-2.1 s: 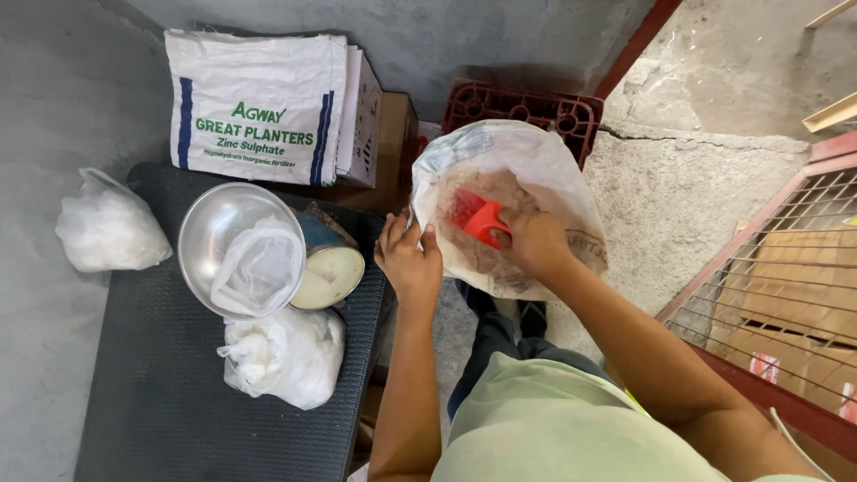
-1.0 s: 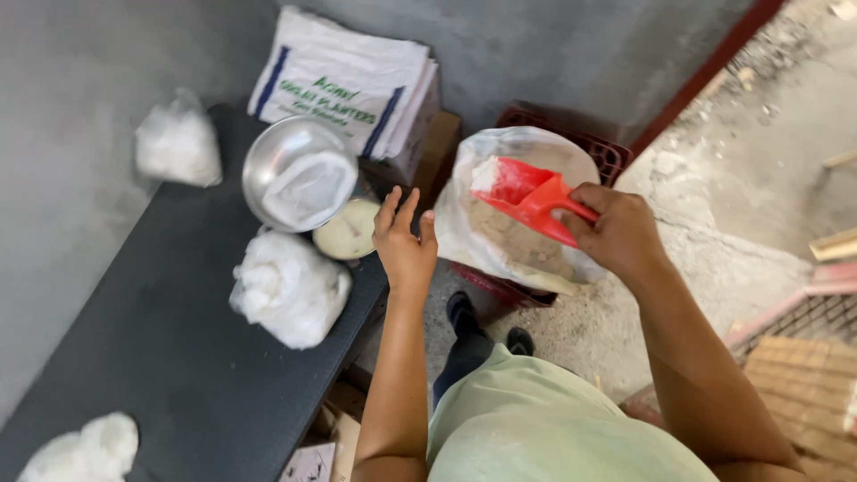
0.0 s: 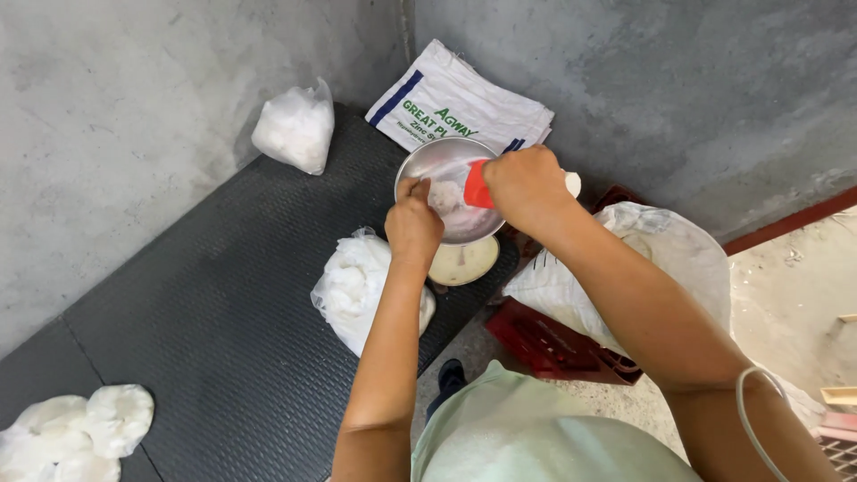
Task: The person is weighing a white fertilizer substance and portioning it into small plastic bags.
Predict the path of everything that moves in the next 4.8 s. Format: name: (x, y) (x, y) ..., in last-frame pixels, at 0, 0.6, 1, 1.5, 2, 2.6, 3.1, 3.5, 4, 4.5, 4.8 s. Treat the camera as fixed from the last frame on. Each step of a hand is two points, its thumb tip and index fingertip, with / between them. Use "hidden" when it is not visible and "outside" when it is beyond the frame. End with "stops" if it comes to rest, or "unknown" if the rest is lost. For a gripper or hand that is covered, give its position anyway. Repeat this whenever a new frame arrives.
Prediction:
red plastic scoop: (479, 185) (532, 194) (634, 244) (703, 315) (657, 315) (644, 303) (636, 283) (655, 286) (706, 284) (646, 243) (534, 205)
left hand: (423, 208)/(427, 183) (442, 205)/(442, 171) (562, 247)/(569, 218) (638, 302)/(645, 257) (627, 292)/(625, 239) (614, 285)/(612, 231) (611, 283)/(611, 231) (613, 285)/(613, 233) (628, 289)/(625, 239) (511, 258)/(491, 217) (464, 244)/(441, 208)
right hand: (503, 186)/(506, 183) (555, 197)/(566, 186) (664, 248)/(665, 257) (724, 331)/(737, 331) (672, 334)/(682, 329) (646, 325)/(664, 323) (646, 299)/(662, 283) (667, 304)/(674, 297) (730, 310)/(738, 305) (686, 262)/(696, 249) (556, 214)/(567, 198)

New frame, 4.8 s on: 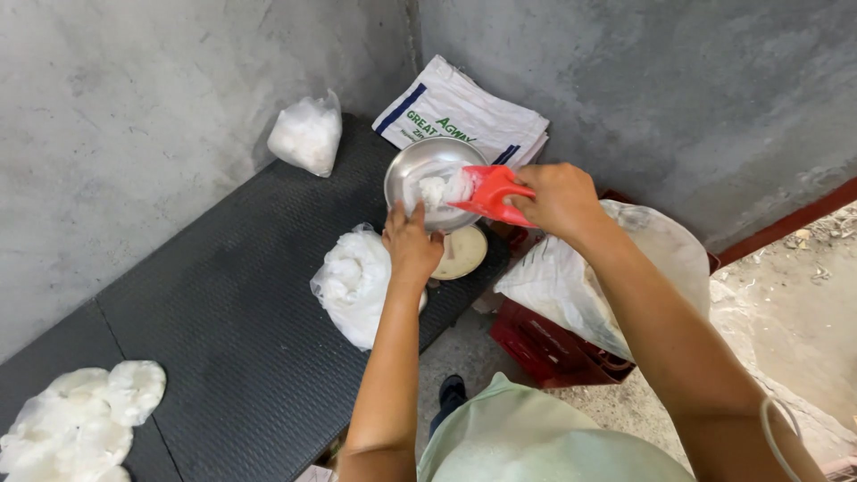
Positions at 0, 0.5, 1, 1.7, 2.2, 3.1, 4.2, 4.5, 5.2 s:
red plastic scoop: (493, 194) (452, 177) (556, 202) (640, 283) (610, 254) (623, 254) (489, 198) (449, 188) (513, 198)
left hand: (439, 235)/(418, 201) (432, 229)/(417, 196) (477, 217)/(464, 177) (584, 277)/(562, 239) (576, 226)/(565, 221) (578, 217)/(570, 216) (429, 208)/(421, 180) (416, 207)/(419, 180) (446, 204)/(439, 176)
right hand: (511, 201)/(522, 187) (467, 190)/(475, 177) (578, 217)/(588, 221) (656, 301)/(669, 307) (617, 273)/(628, 269) (636, 277)/(644, 277) (513, 210)/(523, 198) (464, 192)/(469, 182) (533, 210)/(548, 205)

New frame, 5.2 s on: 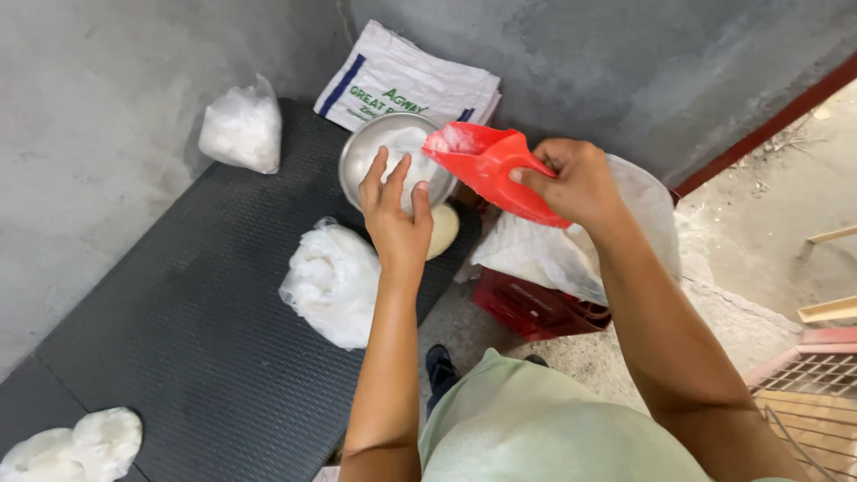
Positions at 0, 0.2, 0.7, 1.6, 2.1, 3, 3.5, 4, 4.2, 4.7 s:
red plastic scoop: (493, 169) (584, 178) (636, 254) (640, 231) (613, 229) (608, 213) (663, 177) (485, 165) (426, 165) (414, 157)
open white fertilizer sack: (583, 234) (583, 234) (583, 234) (610, 206) (604, 215) (591, 216) (587, 227) stops
left hand: (422, 188)/(409, 159) (506, 188)/(499, 162) (575, 236)/(546, 203) (559, 213)/(554, 218) (561, 229)/(544, 224) (565, 225)/(550, 189) (576, 194)/(565, 152) (409, 204)/(398, 170) (390, 207)/(380, 184) (387, 201)/(367, 174)
right hand: (517, 178)/(532, 170) (611, 190)/(618, 194) (656, 259)/(657, 246) (652, 235)/(654, 224) (624, 241)/(631, 235) (624, 226)/(631, 220) (687, 198)/(690, 186) (516, 170)/(523, 154) (444, 171)/(447, 153) (435, 169)/(444, 156)

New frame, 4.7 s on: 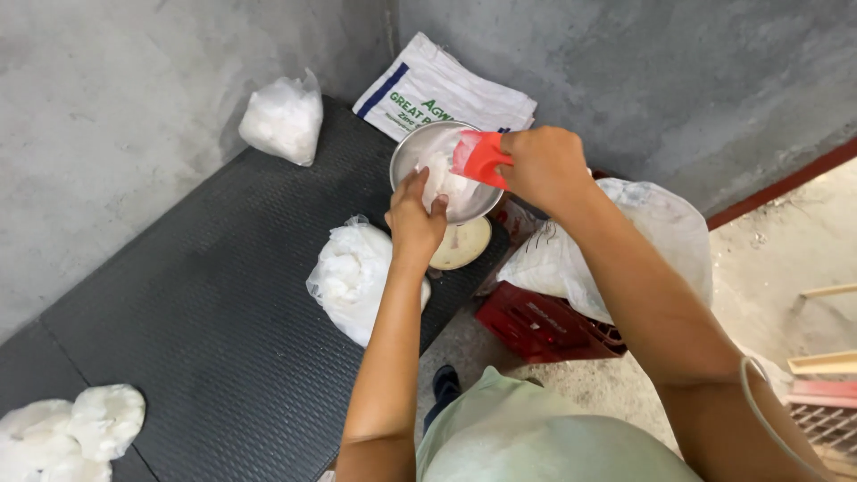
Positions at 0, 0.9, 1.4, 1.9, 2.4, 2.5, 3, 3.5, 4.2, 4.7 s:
red plastic scoop: (481, 158) (674, 259) (699, 258) (638, 263) (614, 248) (611, 245) (633, 243) (685, 228) (506, 183) (464, 171)
left hand: (442, 199)/(425, 170) (611, 258)/(583, 227) (605, 269)/(575, 236) (592, 254)/(574, 219) (596, 246)/(577, 207) (596, 246)/(578, 208) (597, 246)/(579, 209) (605, 230)/(590, 191) (436, 207)/(419, 183) (438, 212)/(421, 185)
right hand: (501, 171)/(512, 160) (688, 262)/(696, 271) (713, 273)/(718, 265) (648, 281)/(658, 277) (623, 263)/(633, 258) (619, 258)/(628, 252) (647, 260)/(655, 253) (712, 254)/(719, 251) (527, 195)/(535, 177) (485, 181)/(491, 173)

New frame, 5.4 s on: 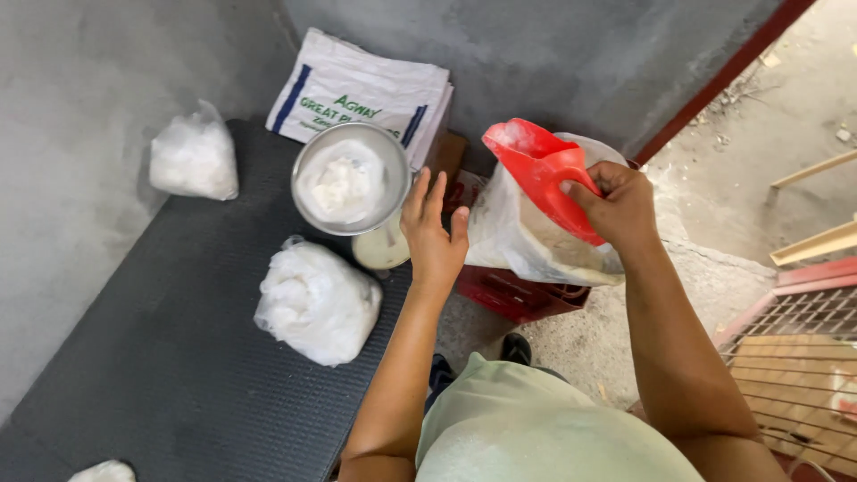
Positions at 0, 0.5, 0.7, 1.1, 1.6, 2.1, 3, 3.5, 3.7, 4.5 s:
red plastic scoop: (542, 171) (588, 229) (578, 232) (564, 218) (544, 214) (566, 211) (434, 165) (338, 172) (345, 170) (593, 181)
left hand: (462, 210)/(442, 174) (531, 235)/(507, 196) (530, 237)/(510, 195) (526, 235)/(508, 193) (528, 233)/(512, 192) (528, 222)/(514, 186) (358, 221)/(317, 197) (334, 216)/(305, 193) (335, 220)/(305, 197) (536, 212)/(511, 177)
right hand: (566, 185)/(576, 192) (602, 241)/(614, 236) (590, 244)/(599, 238) (575, 231)/(583, 223) (554, 229)/(563, 220) (586, 219)/(594, 215) (465, 172)/(474, 152) (366, 176)/(366, 170) (370, 182)/(377, 166) (625, 191)/(633, 192)

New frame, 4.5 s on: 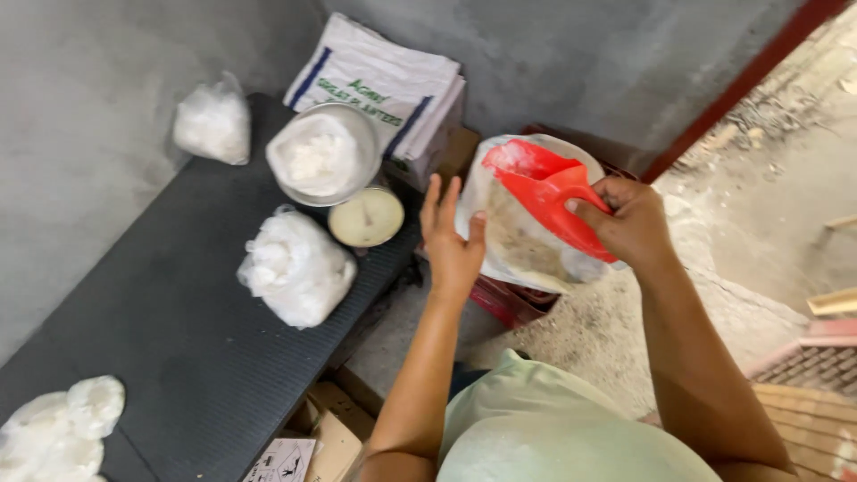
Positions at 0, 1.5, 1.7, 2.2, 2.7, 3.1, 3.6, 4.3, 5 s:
red plastic scoop: (546, 191) (520, 227) (518, 221) (537, 225) (517, 218) (353, 193) (271, 175) (459, 197) (543, 242)
left hand: (481, 217)/(457, 181) (489, 242)/(476, 203) (489, 242)/(478, 205) (492, 237)/(480, 200) (462, 233)/(440, 196) (332, 231)/(292, 199) (306, 211)/(282, 184) (396, 241)/(371, 207) (504, 282)/(494, 242)
right hand: (575, 204)/(586, 206) (528, 241)/(537, 235) (527, 242)/(538, 235) (551, 248)/(558, 243) (547, 233)/(552, 220) (395, 190)/(409, 178) (329, 176)/(329, 168) (486, 200)/(498, 200) (551, 249)/(559, 231)

